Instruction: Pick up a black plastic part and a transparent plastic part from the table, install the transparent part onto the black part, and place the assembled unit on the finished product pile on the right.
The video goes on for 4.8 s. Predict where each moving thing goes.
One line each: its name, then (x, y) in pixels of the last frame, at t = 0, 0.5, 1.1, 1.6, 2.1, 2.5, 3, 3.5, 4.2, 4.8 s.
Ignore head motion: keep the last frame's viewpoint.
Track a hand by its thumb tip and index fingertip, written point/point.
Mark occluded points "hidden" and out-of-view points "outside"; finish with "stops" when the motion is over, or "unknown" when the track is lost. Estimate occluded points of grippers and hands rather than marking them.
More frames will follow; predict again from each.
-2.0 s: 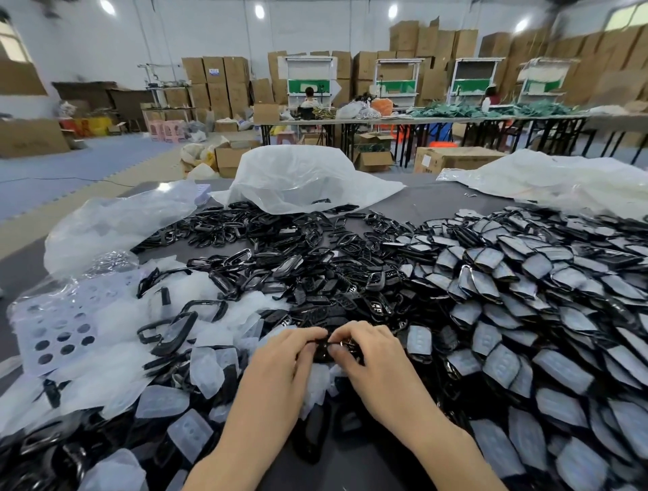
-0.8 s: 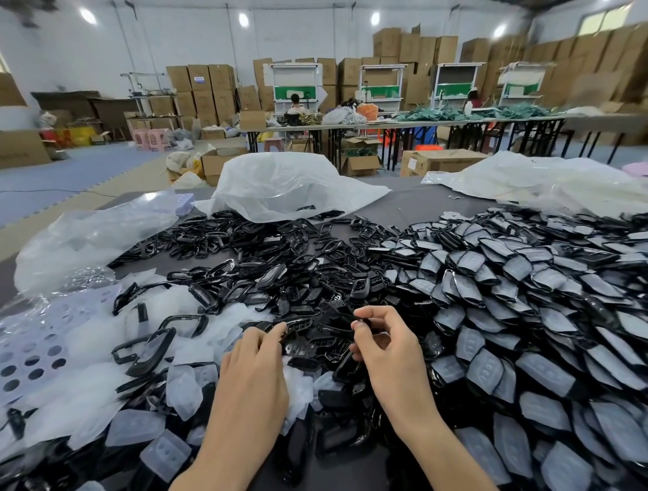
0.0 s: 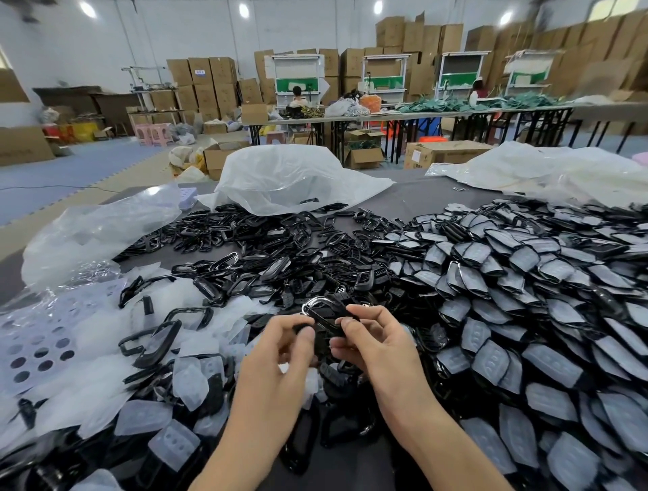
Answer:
black key fob shell: (328, 312) (298, 329) (302, 335) (345, 319) (344, 318) (342, 313) (341, 310) (343, 310) (350, 309) (352, 310)
translucent silicone button cover: hidden hidden hidden hidden hidden (296, 326) (300, 326) (270, 322) (309, 340) (327, 346)
left hand: (312, 333)/(318, 325) (297, 323)/(285, 293) (298, 325)/(300, 310) (245, 346)/(243, 335) (245, 331)/(243, 323) (286, 336)/(299, 315) (292, 333)/(299, 342) (281, 329)/(280, 334) (288, 339)/(314, 329) (320, 339)/(334, 335)
right hand: (342, 321)/(342, 312) (317, 332)/(311, 323) (320, 329)/(312, 318) (347, 320)/(344, 313) (346, 319)/(344, 311) (343, 313)/(340, 308) (344, 312)/(336, 304) (348, 311)/(340, 304) (352, 309)/(349, 302) (350, 311)/(352, 305)

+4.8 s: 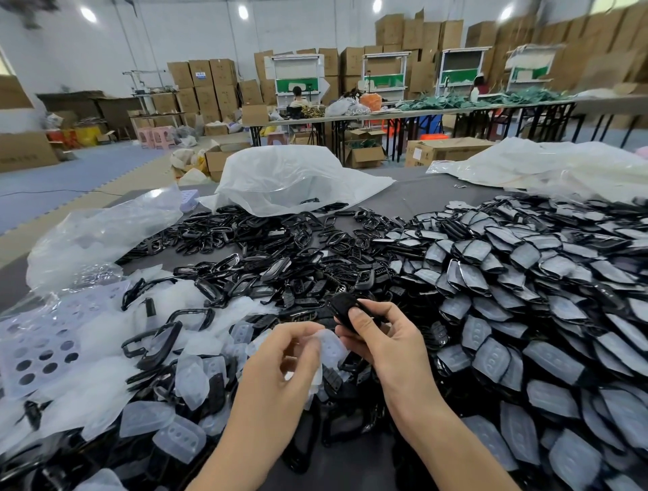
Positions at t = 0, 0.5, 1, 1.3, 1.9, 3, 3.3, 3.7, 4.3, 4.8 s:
black key fob shell: (351, 310) (325, 325) (317, 334) (320, 334) (329, 333) (325, 336) (334, 350) (348, 341) (317, 336) hidden
translucent silicone button cover: (326, 346) (314, 338) (312, 333) (315, 334) (324, 334) (323, 336) (332, 352) (346, 340) (315, 336) hidden
left hand: (319, 339)/(333, 335) (304, 329)/(304, 331) (309, 333)/(303, 318) (307, 338)/(308, 323) (301, 340)/(316, 325) (306, 336)/(316, 335) (315, 342)/(334, 330) (341, 369)/(359, 359) (300, 332)/(307, 340) (392, 432)/(388, 371)
right hand: (350, 311)/(351, 304) (317, 330)/(320, 325) (317, 334)/(315, 325) (319, 334)/(309, 322) (318, 331)/(315, 322) (323, 328)/(317, 325) (320, 340)/(324, 342) (337, 328)/(360, 338) (321, 331)/(310, 321) (490, 227)/(533, 210)

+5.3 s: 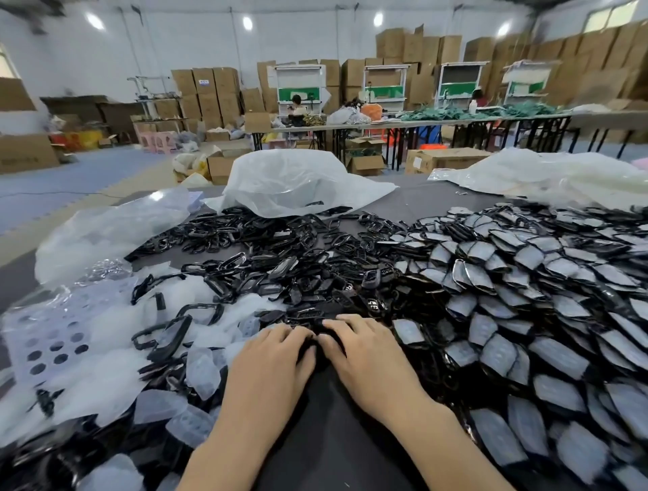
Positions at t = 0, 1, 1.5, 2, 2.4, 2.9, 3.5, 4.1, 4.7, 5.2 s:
black key fob shell: hidden (371, 312) (371, 311) (342, 308) (342, 308) (333, 314) (316, 328) (360, 307) (350, 306) (333, 312)
translucent silicone button cover: hidden hidden hidden hidden (319, 381) (319, 381) (319, 381) (319, 385) (310, 389) (316, 339)
black button insert: hidden hidden (300, 359) (303, 317) (305, 309) (308, 316) (316, 328) hidden hidden hidden
left hand: (315, 357)/(312, 349) (281, 352)/(297, 321) (319, 332)/(326, 354) (309, 323)/(320, 316) (304, 324)/(312, 301) (291, 311)/(305, 304) (302, 327)/(303, 315) (334, 391)/(329, 382) (337, 392)/(326, 385) (308, 329)/(320, 307)
right hand: (322, 334)/(322, 314) (367, 298)/(369, 284) (378, 293)/(362, 287) (356, 305)/(342, 292) (358, 306)/(346, 294) (352, 312)/(339, 301) (331, 320)/(313, 312) (363, 305)/(362, 298) (355, 306)/(351, 300) (338, 313)/(334, 304)

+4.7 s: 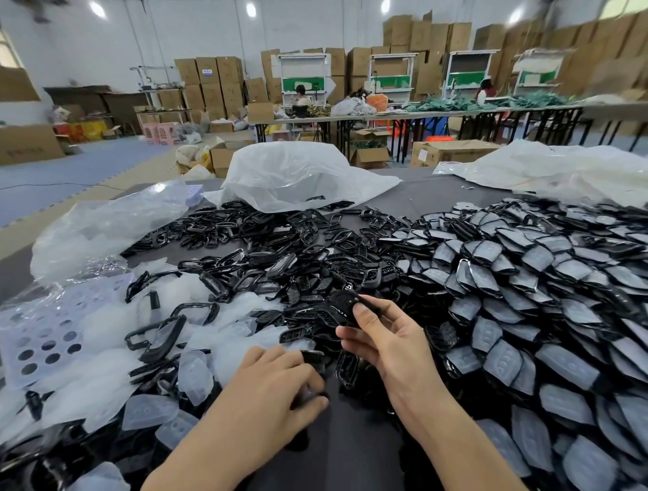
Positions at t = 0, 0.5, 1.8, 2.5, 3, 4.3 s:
black key fob shell: (349, 307) (331, 315) (306, 328) (320, 327) (334, 332) (328, 326)
translucent silicone button cover: (307, 393) (313, 342) (308, 327) (317, 327) (329, 331) (325, 326)
left hand: (334, 397)/(324, 388) (305, 331)/(317, 309) (297, 325)/(295, 314) (302, 328)/(313, 318) (305, 333)/(323, 317) (309, 333)/(317, 326)
right hand: (355, 307)/(351, 301) (337, 315)/(333, 306) (323, 316)/(308, 317) (326, 321)/(318, 313) (318, 333)/(324, 322) (333, 318)/(314, 317)

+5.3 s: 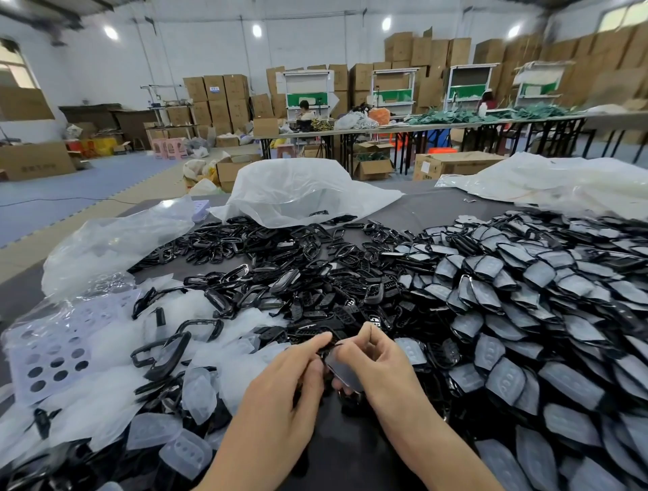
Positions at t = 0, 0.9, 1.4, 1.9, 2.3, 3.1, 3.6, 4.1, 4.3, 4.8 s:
black key fob shell: (344, 366) (324, 348) (323, 350) (321, 345) hidden hidden hidden hidden hidden hidden
translucent silicone button cover: (342, 368) (321, 348) (321, 350) (319, 345) hidden hidden hidden hidden hidden hidden
black key fob shell: hidden hidden hidden hidden hidden hidden (384, 339) (388, 327) (396, 324) (397, 321)
left hand: (324, 364)/(340, 340) (307, 348)/(308, 357) (313, 348)/(318, 348) (296, 344)/(314, 322) (302, 349)/(313, 333) (321, 359)/(310, 348) (326, 335)/(321, 338) (298, 334)/(304, 328) (291, 335)/(298, 331) (328, 324)/(325, 309)
right hand: (330, 352)/(353, 358) (327, 343)/(318, 334) (326, 349)/(313, 340) (331, 341)/(319, 334) (507, 246)/(544, 234) (327, 361)/(350, 352) (370, 315)/(374, 333) (384, 313)/(390, 318) (396, 309)/(400, 313) (397, 311)/(399, 310)

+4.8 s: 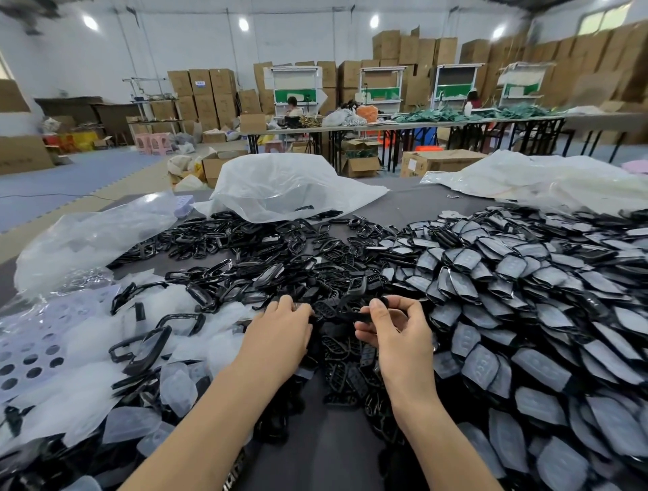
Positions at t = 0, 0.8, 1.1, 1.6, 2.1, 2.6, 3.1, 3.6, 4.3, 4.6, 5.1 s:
black key fob shell: (377, 312) (356, 308) (333, 313) (309, 328) (304, 336) (334, 322) (325, 320) (331, 309) stops
translucent silicone button cover: hidden hidden hidden hidden hidden hidden (247, 324) (302, 327) (308, 325) (306, 331) (269, 314)
black button insert: hidden (293, 313) (308, 324) (307, 328) (304, 336) hidden hidden hidden hidden hidden hidden
left hand: (310, 316)/(308, 301) (298, 319)/(308, 312) (292, 319)/(310, 312) (292, 326)/(297, 324) (295, 331)/(298, 318) (249, 354)/(237, 332) (267, 319)/(271, 319) (305, 324)/(308, 307) (294, 322)/(305, 317) (296, 328)/(301, 327) (267, 325)/(274, 304)
right hand: (376, 302)/(379, 301) (362, 304)/(364, 305) (341, 313)/(343, 311) (317, 325)/(318, 323) (314, 331)/(311, 330) (333, 319)/(334, 318) (324, 317)/(321, 318) (336, 311)/(325, 307) (337, 312)/(326, 307) (329, 314)/(315, 307) (336, 311)/(331, 307)

